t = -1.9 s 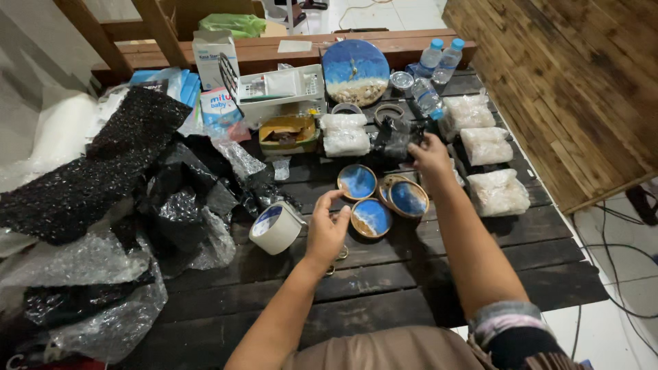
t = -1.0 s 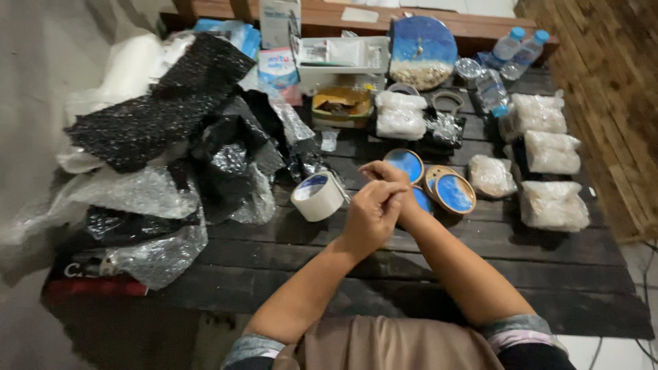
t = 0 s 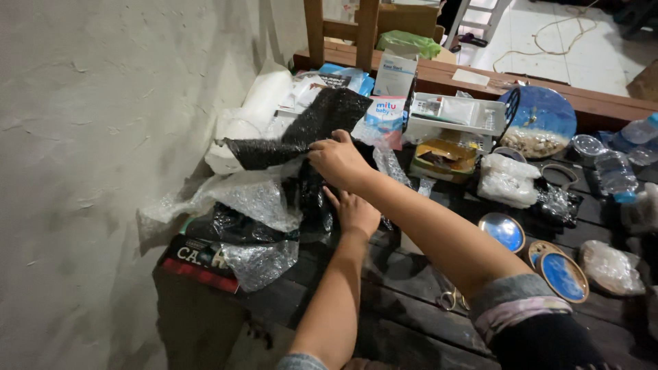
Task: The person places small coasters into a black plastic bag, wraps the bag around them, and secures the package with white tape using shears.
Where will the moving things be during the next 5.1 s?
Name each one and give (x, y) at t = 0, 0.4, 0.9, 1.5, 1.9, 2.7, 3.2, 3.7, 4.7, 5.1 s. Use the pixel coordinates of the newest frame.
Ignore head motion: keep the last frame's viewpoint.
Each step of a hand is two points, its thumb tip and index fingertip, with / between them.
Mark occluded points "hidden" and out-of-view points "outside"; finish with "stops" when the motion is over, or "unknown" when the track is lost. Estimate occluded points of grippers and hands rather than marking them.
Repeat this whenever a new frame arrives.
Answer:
black bubble wrap sheet: (306, 132) (337, 171) (447, 226) (486, 292) (470, 311) (469, 325) (467, 314) (464, 301) (459, 300) (452, 297)
white tape roll: (407, 245) (407, 245) (407, 245) (407, 245) (407, 245) (418, 177) stops
small metal shears: (448, 293) (448, 293) (448, 293) (448, 293) (448, 293) (422, 222) stops
left hand: (371, 202)/(366, 183) (381, 207)/(378, 205) (403, 214)/(419, 216) (382, 240)/(394, 223) (411, 254)/(410, 238) (439, 334)/(437, 313) (406, 303)/(426, 288) (458, 306)/(452, 267) (472, 281)/(467, 253) (476, 295)/(478, 270)
right hand: (313, 154)/(310, 148) (376, 191)/(364, 158) (501, 256)/(496, 216) (472, 350)/(455, 333) (490, 266)/(503, 227) (433, 187)/(426, 157) (520, 241)/(516, 220) (450, 306)/(457, 271) (508, 246)/(513, 229) (470, 238)/(505, 223)

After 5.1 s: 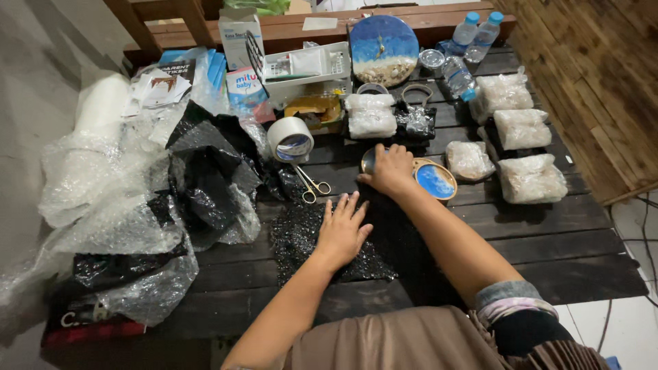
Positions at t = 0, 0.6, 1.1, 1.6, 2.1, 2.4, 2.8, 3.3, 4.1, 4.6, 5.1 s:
black bubble wrap sheet: (350, 238) (352, 245) (350, 242) (352, 246) (350, 243) (350, 242) (346, 240) (362, 233) (364, 233) (363, 219) (360, 219)
round wooden coaster with blue resin: (393, 193) (393, 193) (393, 193) (393, 193) (391, 195) (390, 196) (397, 175) (405, 179) (358, 218) (359, 223) (357, 215)
round wooden coaster with blue resin: (435, 181) (422, 174) (421, 168) stops
round wooden coaster with dark spots: (422, 166) (415, 162) (409, 158) stops
left hand: (371, 227)/(368, 204) (371, 238)/(374, 220) (368, 234)/(372, 216) (369, 239)/(374, 224) (370, 236)/(372, 220) (370, 236)/(371, 220) (370, 234)/(375, 215) (382, 221)/(386, 198) (343, 212)/(344, 197) (334, 205)/(339, 194) (333, 211)/(341, 200)
right hand: (359, 178)/(381, 153) (405, 180)/(399, 161) (425, 191)/(405, 167) (416, 210)/(384, 192) (399, 209)/(373, 194) (398, 215)/(370, 177) (404, 203)/(394, 158) (396, 168)/(399, 156) (360, 247)/(349, 200) (364, 249)/(349, 199) (360, 241)/(352, 190)

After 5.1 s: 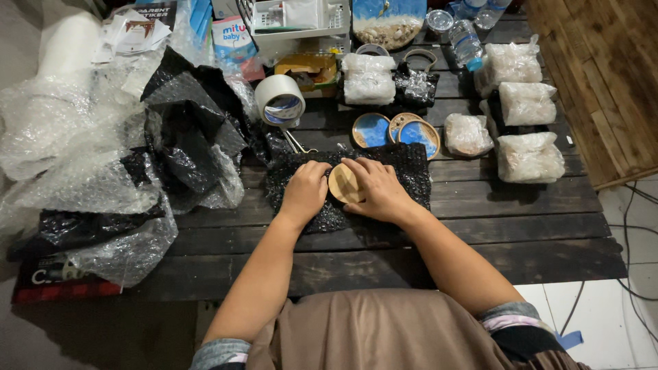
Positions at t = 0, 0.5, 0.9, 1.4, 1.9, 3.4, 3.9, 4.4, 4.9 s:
black bubble wrap sheet: (350, 189) (346, 185) (347, 184) (324, 181) (324, 180) (321, 183) (322, 183) (346, 180) (353, 186)
left hand: (322, 179)/(331, 168) (335, 182)/(334, 168) (356, 203)/(348, 167) (353, 198)/(342, 161) (333, 169)/(319, 152) (316, 167)/(314, 140) (281, 172)/(272, 173) (353, 160)/(352, 163) (360, 160)/(359, 164)
right hand: (348, 211)/(342, 158) (344, 206)/(343, 158) (414, 174)/(429, 177) (352, 154)/(357, 149) (341, 172)/(334, 173) (333, 185)/(328, 157) (331, 186)/(327, 158) (340, 183)/(338, 159) (361, 153)/(355, 142)

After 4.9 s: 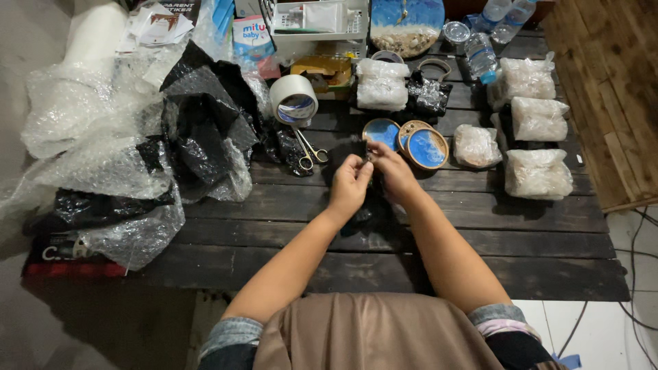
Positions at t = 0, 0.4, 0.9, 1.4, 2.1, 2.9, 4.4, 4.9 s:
black bubble wrap sheet: (360, 188) (363, 188) (365, 188) (368, 187) (365, 177) (355, 165) (356, 174) (352, 173)
left hand: (369, 163)/(367, 167) (384, 185)/(379, 183) (368, 189)/(365, 169) (379, 189)/(372, 170) (349, 176)/(336, 152) (358, 156)/(345, 147) (340, 154)/(329, 148) (336, 153)/(325, 148)
right hand: (371, 157)/(365, 145) (370, 154)/(365, 144) (377, 156)/(376, 156) (368, 171)/(380, 171) (377, 161)/(383, 156) (368, 159)/(378, 158) (376, 160)/(378, 163) (373, 157)/(369, 162)

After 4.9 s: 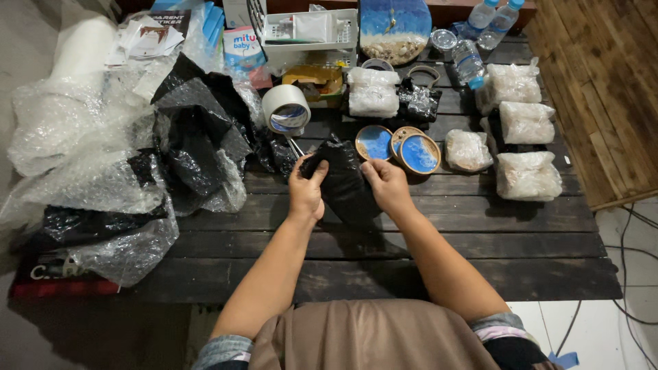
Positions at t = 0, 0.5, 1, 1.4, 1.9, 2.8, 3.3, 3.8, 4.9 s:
black bubble wrap sheet: (344, 181) (344, 185) (355, 189) (371, 200) (364, 196) (354, 203) (354, 207) (354, 208) (356, 195)
left hand: (328, 161)/(317, 157) (309, 153)/(312, 156) (359, 176)/(352, 166) (374, 200)/(369, 187) (365, 186)/(359, 178) (349, 177)/(347, 167) (347, 183)/(347, 185) (338, 174)/(349, 189) (342, 176)/(346, 164)
right hand: (365, 164)/(361, 169) (354, 180)/(360, 181) (374, 157)/(369, 144) (377, 160)/(380, 163) (405, 145)/(382, 143) (365, 179)/(364, 166) (379, 155)/(360, 174) (353, 187)/(361, 166) (367, 175)/(363, 153)

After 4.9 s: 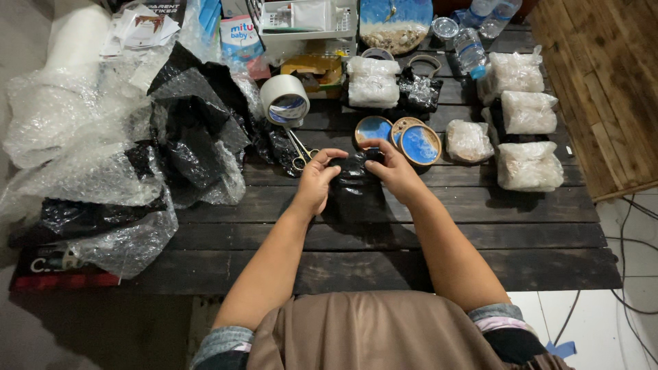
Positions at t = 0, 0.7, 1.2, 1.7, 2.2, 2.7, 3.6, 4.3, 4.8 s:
black bubble wrap sheet: (355, 186) (353, 158) (363, 154) (353, 177) (349, 187) (343, 193) (353, 190) stops
left hand: (341, 167)/(344, 154) (323, 148)/(323, 155) (334, 165)/(337, 141) (349, 166)/(346, 157) (347, 173)/(345, 158) (341, 177)/(344, 170) (339, 178)/(335, 151) (310, 150)/(313, 144) (319, 128)/(312, 110)
right hand: (366, 165)/(362, 143) (405, 132)/(380, 145) (364, 159)/(368, 144) (361, 166)/(361, 163) (356, 172)/(352, 162) (366, 174)/(357, 172) (364, 172)/(362, 158) (357, 177)/(354, 176) (355, 179)/(354, 177)

